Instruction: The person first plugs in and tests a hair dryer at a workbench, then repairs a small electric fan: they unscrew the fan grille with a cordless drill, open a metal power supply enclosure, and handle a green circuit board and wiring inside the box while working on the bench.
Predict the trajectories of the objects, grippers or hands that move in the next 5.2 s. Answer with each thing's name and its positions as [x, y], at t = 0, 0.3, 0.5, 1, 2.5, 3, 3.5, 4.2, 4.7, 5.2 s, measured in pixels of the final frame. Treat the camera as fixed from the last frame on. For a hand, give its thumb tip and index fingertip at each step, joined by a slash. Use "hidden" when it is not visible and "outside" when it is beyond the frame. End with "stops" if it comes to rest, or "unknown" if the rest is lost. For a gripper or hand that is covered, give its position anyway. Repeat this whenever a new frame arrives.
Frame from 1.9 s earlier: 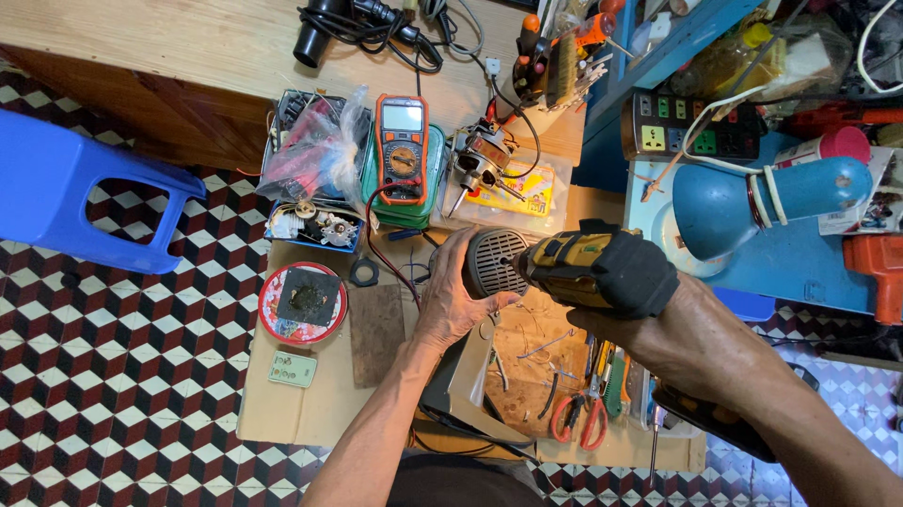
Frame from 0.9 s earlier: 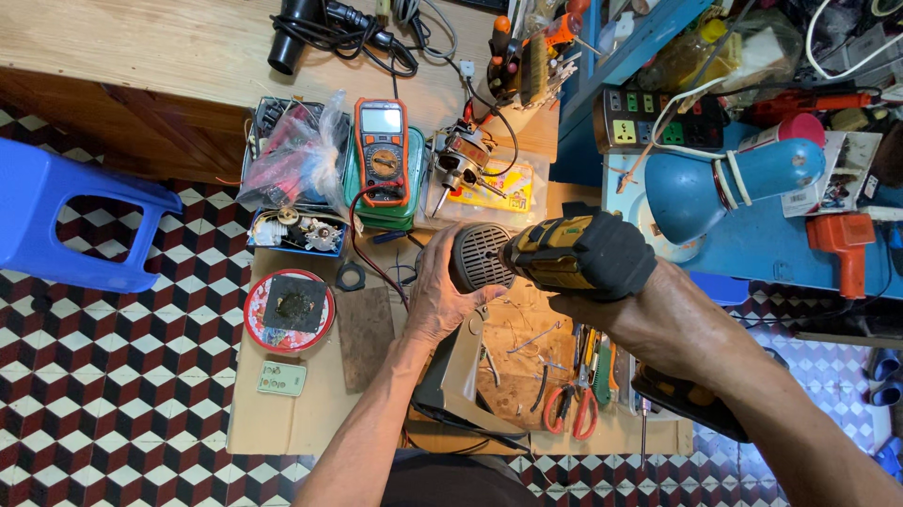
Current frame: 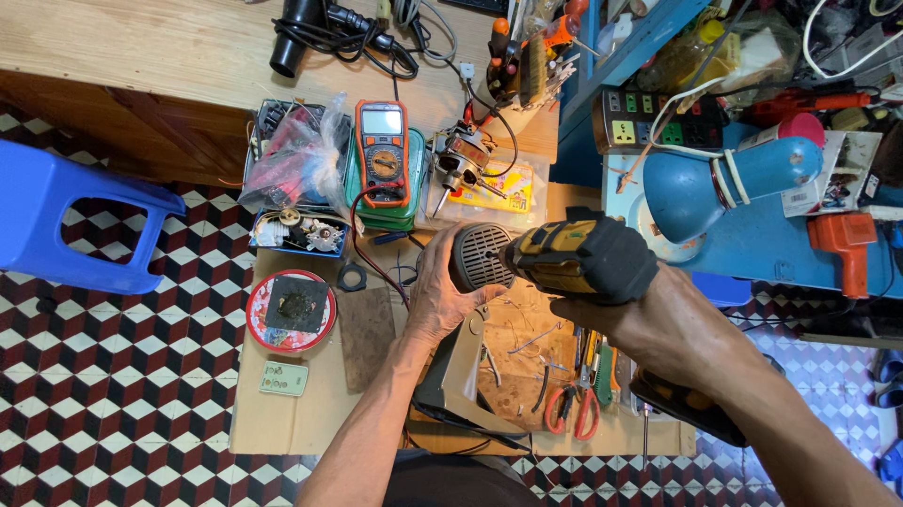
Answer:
yellow and black cordless drill: [590, 263] [665, 318] [740, 408] [714, 385] [680, 361] stops
grey vented motor cover: [480, 256] [485, 259] [488, 270] [493, 275] [520, 260] [553, 297] [537, 276] [547, 286] stops
grey appliance stand with motor: [457, 369] [457, 369] [459, 377] [471, 380] [455, 341] [450, 345] [451, 351] [449, 364] [460, 368] [470, 358]
black base plate: [468, 425] [468, 427] [472, 434] [483, 444] [471, 414] [467, 416] [467, 425] [463, 434] [479, 431] [492, 422]
left hand: [506, 298]/[461, 223] [503, 298]/[458, 225] [500, 306]/[457, 235] [489, 310]/[448, 241] [473, 351]/[440, 303] [469, 354]/[435, 307] [466, 356]/[432, 310] [469, 364]/[457, 352] [476, 358]/[463, 358] [484, 343]/[471, 359]
right hand: [558, 309]/[554, 263] [621, 357]/[629, 329] [693, 426]/[693, 415] [692, 379]/[678, 368] [529, 271]/[584, 207] [551, 303]/[604, 267] [527, 291]/[573, 258] [536, 419]/[511, 420] [519, 482]/[545, 440] [559, 443]/[543, 422]

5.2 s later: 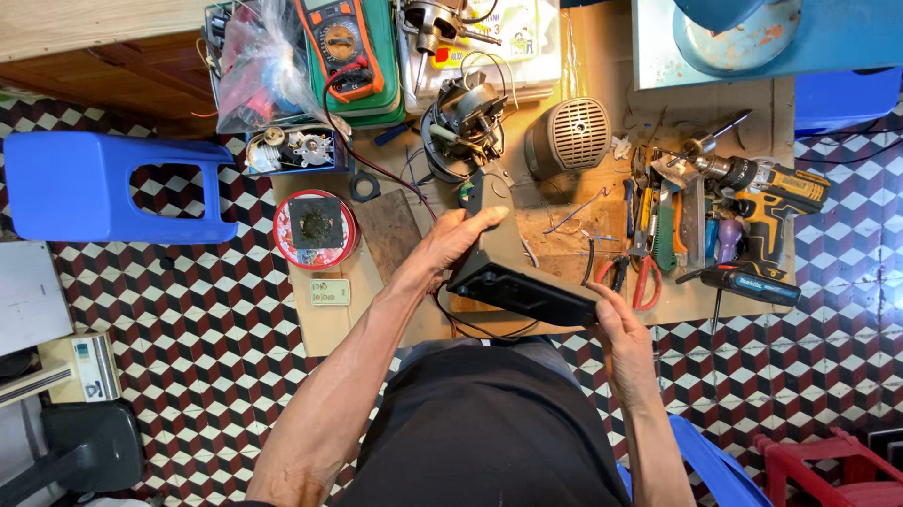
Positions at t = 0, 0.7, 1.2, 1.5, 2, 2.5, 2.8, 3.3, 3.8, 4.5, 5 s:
grey appliance stand with motor: [491, 232] [494, 180] [492, 183] [498, 180] [567, 239] [417, 310] [425, 357] [444, 337] [480, 318] [467, 313] [475, 303]
black base plate: [525, 294] [540, 257] [536, 270] [539, 270] [618, 324] [503, 373] [511, 392] [529, 367] [561, 348] [547, 344] [557, 347]
small round tin of screws: hidden hidden hidden hidden [489, 225] [489, 225] [489, 225] [489, 225] [557, 210] [649, 24] [649, 24]
black multimeter probe: [514, 278] [514, 278] [514, 278] [514, 278] [514, 278] [514, 278] [499, 269] hidden hidden [571, 225] [571, 225]
white wire sleeve: [531, 252] [531, 252] [531, 252] [531, 252] [531, 252] [531, 252] [531, 252] [531, 252] [531, 252] [543, 207] hidden
left hand: [497, 211]/[492, 233] [480, 174]/[501, 202] [466, 175]/[505, 181] [499, 147]/[526, 172] [551, 198]/[553, 208] [403, 275]/[434, 277] [394, 325]/[426, 322] [419, 312]/[452, 312] [449, 294]/[473, 299] [446, 283]/[481, 290] [456, 276]/[494, 287]
right hand: [607, 305]/[591, 287] [633, 275]/[609, 263] [624, 288]/[611, 273] [619, 288]/[607, 272] [669, 312]/[640, 290] [577, 268]/[571, 249] [509, 286]/[506, 269] [542, 245]/[546, 221] [555, 230]/[561, 191] [583, 215]/[579, 201] [609, 226]/[601, 209]

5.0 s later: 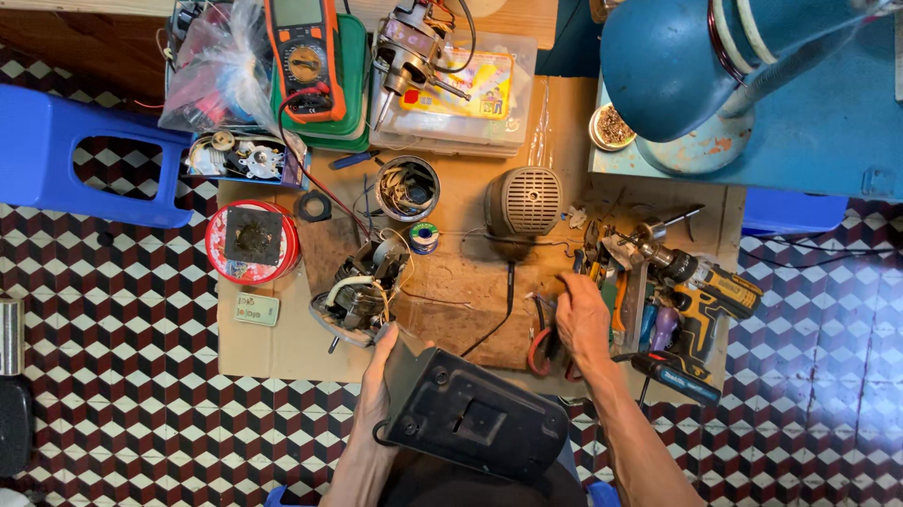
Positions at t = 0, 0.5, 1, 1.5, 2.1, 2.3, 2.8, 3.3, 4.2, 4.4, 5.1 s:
grey appliance stand with motor: [404, 359] [377, 357] [328, 370] [270, 400] [330, 368] [364, 349] [442, 332] [435, 300] [433, 275] [429, 277] [449, 288]
black base plate: [477, 420] [441, 431] [379, 456] outside [377, 461] [415, 438] [516, 392] [527, 327] [517, 278] [517, 279] [517, 297]
black multimeter probe: [509, 289] [509, 289] [511, 297] [306, 330] [251, 343] stops
left hand: [389, 328]/[427, 344] [367, 331]/[409, 354] [311, 341]/[351, 357] [242, 356]/[292, 352] [321, 320]/[361, 337] [351, 306]/[388, 325] [427, 305]/[453, 317] [434, 271]/[465, 267] [429, 248]/[462, 256] [405, 286]/[445, 308] [525, 294]/[525, 288]
right hand: [557, 298]/[552, 279] [560, 291]/[557, 274] [505, 322]/[507, 328] [320, 353]/[317, 356] [450, 296]/[453, 289] [506, 287]/[508, 279] [611, 285]/[608, 271] [617, 319]/[581, 313] [594, 275]/[569, 273] [596, 276]/[567, 274] [594, 305]/[568, 295]

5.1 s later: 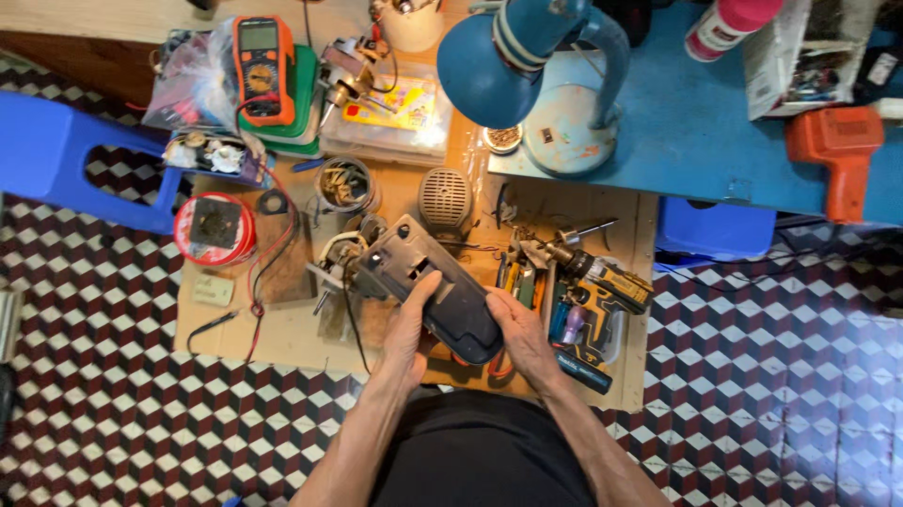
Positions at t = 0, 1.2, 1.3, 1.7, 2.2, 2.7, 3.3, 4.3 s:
yellow and black cordless drill: [605, 292] [619, 323] [613, 325] [609, 326] [606, 320] [613, 295] [605, 302] [601, 337]
grey appliance stand with motor: [370, 275] [394, 287] [391, 292] [394, 295] [399, 295] [403, 293] [417, 294] [395, 301]
black base plate: [432, 287] [458, 322] [458, 320] [461, 324] [466, 325] [472, 321] [478, 322] [474, 333]
left hand: [430, 279]/[442, 281] [463, 329]/[467, 324] [463, 328]/[468, 322] [467, 331]/[471, 325] [472, 331]/[479, 329] [477, 327]/[475, 348] [478, 330]/[465, 345] [463, 318]/[463, 299]
right hand: [500, 298]/[485, 293] [587, 347]/[589, 328] [577, 352]/[582, 336] [575, 354]/[579, 346] [583, 352]/[581, 328] [573, 330]/[581, 316] [575, 326]/[579, 330] [574, 349]/[569, 345]

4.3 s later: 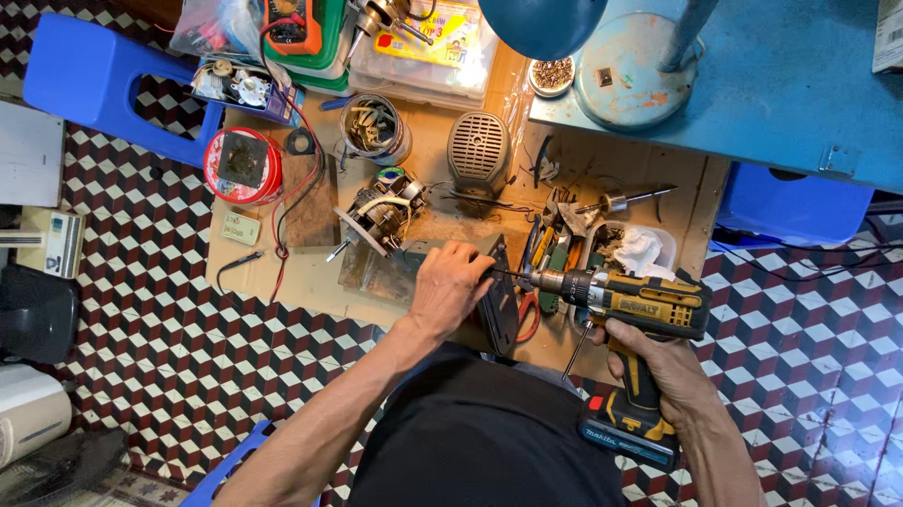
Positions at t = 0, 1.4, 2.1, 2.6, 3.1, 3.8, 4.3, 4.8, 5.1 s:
left hand: [489, 282]/[491, 260] [481, 216]/[490, 221] [500, 260]/[505, 241] [499, 262]/[502, 244] [497, 264]/[499, 246] [498, 260]/[499, 252] [496, 272]/[498, 250] stops
right hand: [609, 327]/[603, 322] [615, 308]/[607, 299] [622, 307]/[611, 300] [624, 306]/[612, 301] [621, 309]/[612, 307] [623, 313]/[612, 307] stops

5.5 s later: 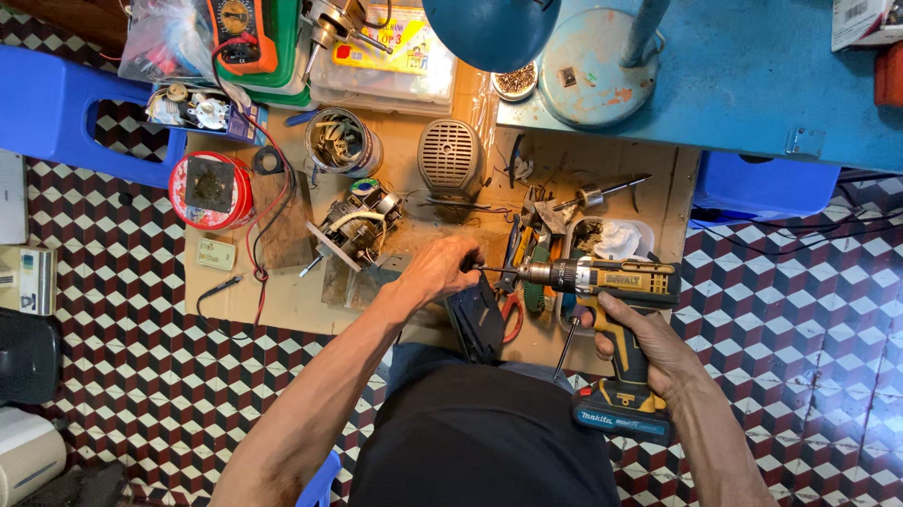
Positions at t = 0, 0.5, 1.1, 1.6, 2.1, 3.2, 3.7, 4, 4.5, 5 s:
yellow and black cordless drill: [621, 296] [623, 302] [625, 305] [629, 307] [719, 342] [717, 285] [692, 247] [713, 235] stops
grey appliance stand with motor: [395, 265] [396, 263] [395, 261] [394, 269] [421, 263] [421, 263] [444, 256] [456, 249] [461, 243] [458, 232]
black base plate: [477, 310] [478, 313] [477, 315] [482, 313] [522, 291] [522, 291] [522, 291] [522, 291] [544, 258] [588, 253]
left hand: [473, 274]/[474, 257] [474, 276]/[476, 256] [476, 275]/[478, 257] [481, 267]/[477, 251] [522, 226]/[523, 221] [460, 267]/[449, 257] [512, 321]/[495, 296] [519, 318]/[517, 297] [523, 314]/[524, 298] [485, 303]/[497, 289]
right hand: [602, 300]/[592, 299] [604, 306]/[593, 302] [605, 309]/[594, 308] [609, 308]/[593, 307] [693, 339]/[684, 314] [688, 278]/[675, 267] [654, 265]/[660, 266] [618, 287]/[652, 260] [532, 306]/[566, 235] [598, 270]/[600, 263]

